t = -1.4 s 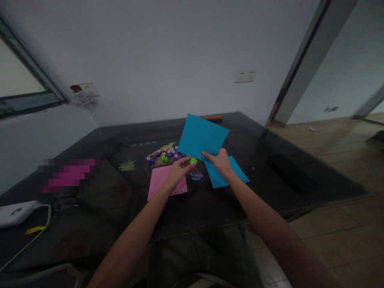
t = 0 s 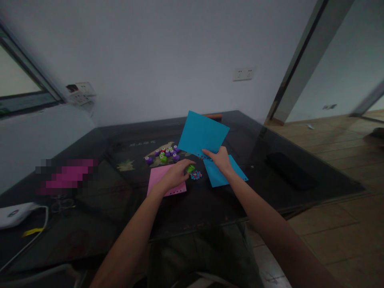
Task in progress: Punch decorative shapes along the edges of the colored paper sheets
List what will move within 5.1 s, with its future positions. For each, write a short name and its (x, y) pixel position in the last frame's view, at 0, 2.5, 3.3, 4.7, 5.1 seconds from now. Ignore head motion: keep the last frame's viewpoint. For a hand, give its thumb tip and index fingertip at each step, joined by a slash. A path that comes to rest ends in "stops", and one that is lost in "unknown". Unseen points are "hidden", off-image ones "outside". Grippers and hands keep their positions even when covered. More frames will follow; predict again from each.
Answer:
blue paper sheet: (203, 136) (239, 133) (215, 152) (225, 164) (226, 167)
green craft punch: (190, 169) hidden hidden (206, 148) (206, 148)
right hand: (203, 150)/(206, 145) (237, 145)/(237, 145) (222, 162)/(220, 159) (235, 158)/(234, 154) (235, 162)/(236, 159)

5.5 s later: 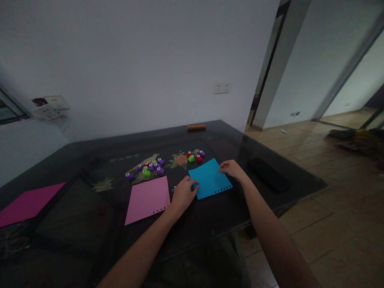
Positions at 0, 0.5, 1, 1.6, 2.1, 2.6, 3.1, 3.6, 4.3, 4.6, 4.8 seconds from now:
left hand: (198, 187)/(200, 184) (200, 191)/(204, 184) (200, 190)/(202, 183) (199, 190)/(202, 184) (196, 182)/(201, 179) (141, 176)/(145, 173) (148, 187)/(148, 179) (150, 193)/(148, 180) (143, 186)/(144, 178) (138, 188)/(138, 183) (136, 195)/(137, 195)
right hand: (217, 171)/(219, 169) (218, 172)/(219, 169) (220, 172)/(220, 168) (221, 171)/(220, 168) (221, 170)/(221, 167) (207, 164)/(206, 164) (159, 182)/(162, 178) (159, 189)/(162, 179) stops

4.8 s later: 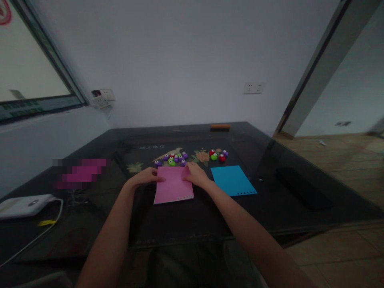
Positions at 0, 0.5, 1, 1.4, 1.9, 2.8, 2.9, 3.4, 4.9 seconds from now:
light pink paper sheet: (175, 183) (173, 170) (174, 155) (174, 154) (174, 155) (160, 148) (161, 148) (163, 148) (186, 153)
purple craft punch: (183, 163) hidden hidden hidden hidden (184, 161) (184, 161) (188, 160) (206, 170)
left hand: (164, 180)/(164, 181) (162, 170)/(160, 172) (173, 168)/(173, 168) (175, 169)/(174, 173) (175, 170)/(172, 174) (168, 160)/(169, 165) (169, 161)/(169, 166) (171, 161)/(172, 166) (195, 171)/(194, 176)
right hand: (184, 179)/(185, 168) (185, 169)/(186, 165) (187, 161)/(187, 161) (187, 160)/(187, 160) (187, 160)/(188, 161) (182, 166)/(185, 162) (182, 167)/(184, 162) (184, 163)/(187, 160) (203, 172)/(204, 166)

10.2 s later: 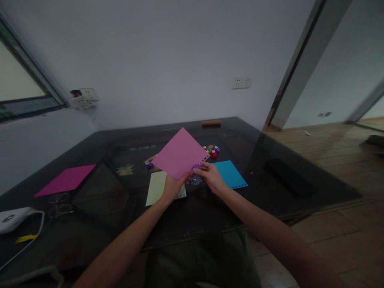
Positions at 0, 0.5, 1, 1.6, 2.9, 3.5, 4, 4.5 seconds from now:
light pink paper sheet: (181, 154) (180, 154) (180, 154) (178, 153) stops
purple craft punch: (196, 168) (196, 168) (196, 168) (194, 168) (204, 163) (200, 166) (197, 173) (197, 173)
left hand: (190, 172)/(189, 177) (191, 172)/(190, 175) (189, 172)/(188, 173) (186, 170)/(187, 175) (184, 168)/(184, 174) stops
right hand: (193, 171)/(194, 165) (193, 170)/(193, 164) (193, 170)/(193, 163) (192, 172)/(192, 164) (206, 158)/(197, 165) (196, 164)/(198, 172) (188, 174)/(192, 175) (192, 166)/(199, 175)

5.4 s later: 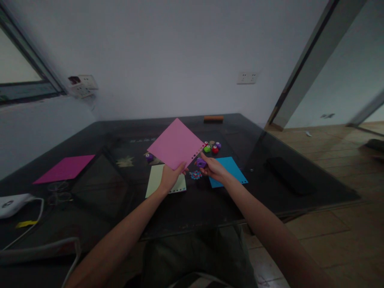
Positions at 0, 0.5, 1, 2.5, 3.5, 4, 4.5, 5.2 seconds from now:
light pink paper sheet: (176, 146) (174, 144) (174, 145) (186, 153) (202, 161) (208, 160) (225, 163) (226, 171)
purple craft punch: (200, 163) (198, 160) (222, 143) hidden hidden hidden hidden hidden
left hand: (186, 162)/(186, 168) (184, 161)/(184, 168) (184, 161)/(184, 168) (190, 168)/(189, 170) (188, 165)/(188, 167) (193, 162)/(188, 150) (209, 164)/(209, 162) (208, 169)/(207, 168)
right hand: (200, 153)/(198, 162) (198, 158)/(198, 159) (219, 143)/(220, 141) (225, 143)/(221, 141) (214, 160)/(214, 157) (221, 157)/(222, 154) (235, 159)/(234, 157) (235, 165)/(234, 160)

